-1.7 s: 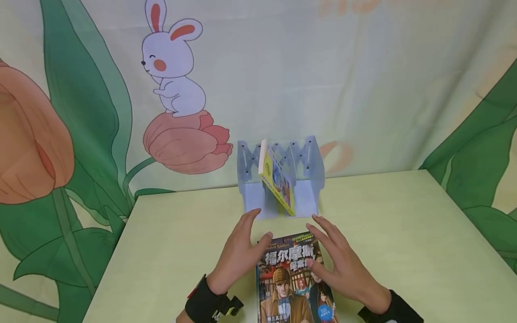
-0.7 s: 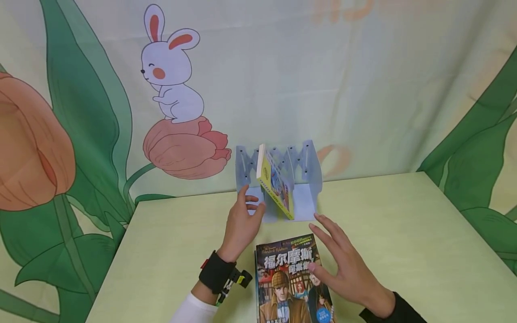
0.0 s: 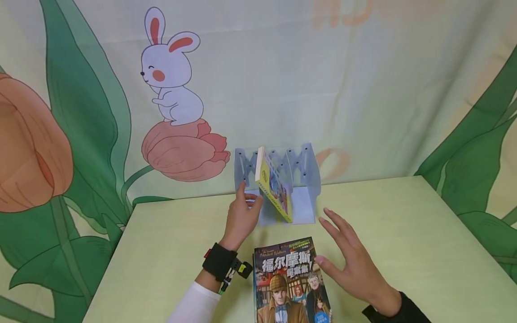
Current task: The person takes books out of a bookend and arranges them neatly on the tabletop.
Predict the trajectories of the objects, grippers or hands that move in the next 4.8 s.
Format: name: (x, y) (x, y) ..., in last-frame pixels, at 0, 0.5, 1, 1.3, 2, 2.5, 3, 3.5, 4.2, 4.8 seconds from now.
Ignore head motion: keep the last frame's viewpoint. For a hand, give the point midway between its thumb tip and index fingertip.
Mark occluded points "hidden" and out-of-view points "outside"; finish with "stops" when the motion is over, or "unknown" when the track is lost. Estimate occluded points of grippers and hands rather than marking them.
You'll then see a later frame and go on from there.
yellow and white paperback book: (274, 185) (274, 185) (274, 185) (275, 186) (276, 185) (277, 185) (277, 185) (276, 187) (275, 179) (273, 174)
left hand: (247, 185) (252, 180) (256, 180) (258, 179) (263, 176) (266, 177) (265, 180) (263, 177) (261, 173) (258, 169)
right hand: (307, 230) (311, 226) (316, 223) (315, 223) (315, 223) (310, 228) (310, 229) unknown

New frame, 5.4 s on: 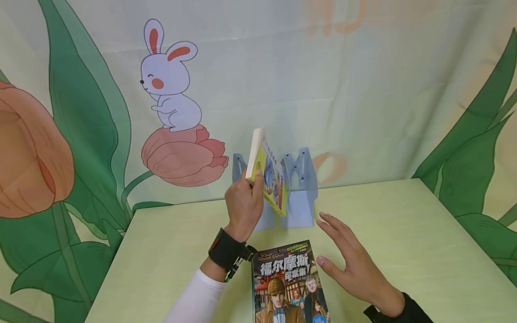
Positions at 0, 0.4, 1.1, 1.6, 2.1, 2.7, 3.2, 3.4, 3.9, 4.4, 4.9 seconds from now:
yellow and white paperback book: (268, 173) (266, 171) (263, 176) (263, 191) (265, 199) (267, 211) (269, 222) (271, 227) (273, 235) (277, 245) (278, 253)
left hand: (254, 171) (251, 171) (244, 176) (243, 188) (243, 196) (241, 206) (241, 214) (241, 218) (243, 226) (246, 231) (245, 231)

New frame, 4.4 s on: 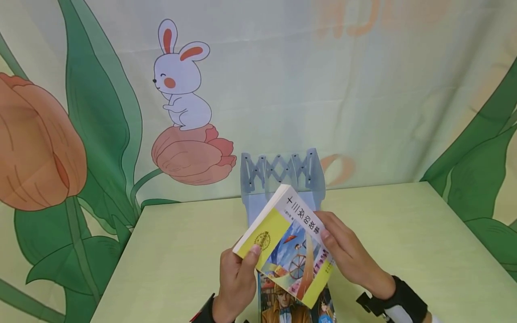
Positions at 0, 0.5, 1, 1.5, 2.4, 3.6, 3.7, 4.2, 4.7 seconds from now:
yellow and white paperback book: (287, 246) (287, 254) (290, 258) (291, 259) (296, 248) (298, 262) (298, 264) (296, 273) (296, 278)
left hand: (257, 232) (255, 232) (257, 231) (255, 227) (260, 239) (259, 236) (259, 237) (260, 242) (262, 249)
right hand: (303, 217) (302, 224) (304, 231) (306, 236) (314, 228) (308, 233) (307, 234) (304, 241) (303, 248)

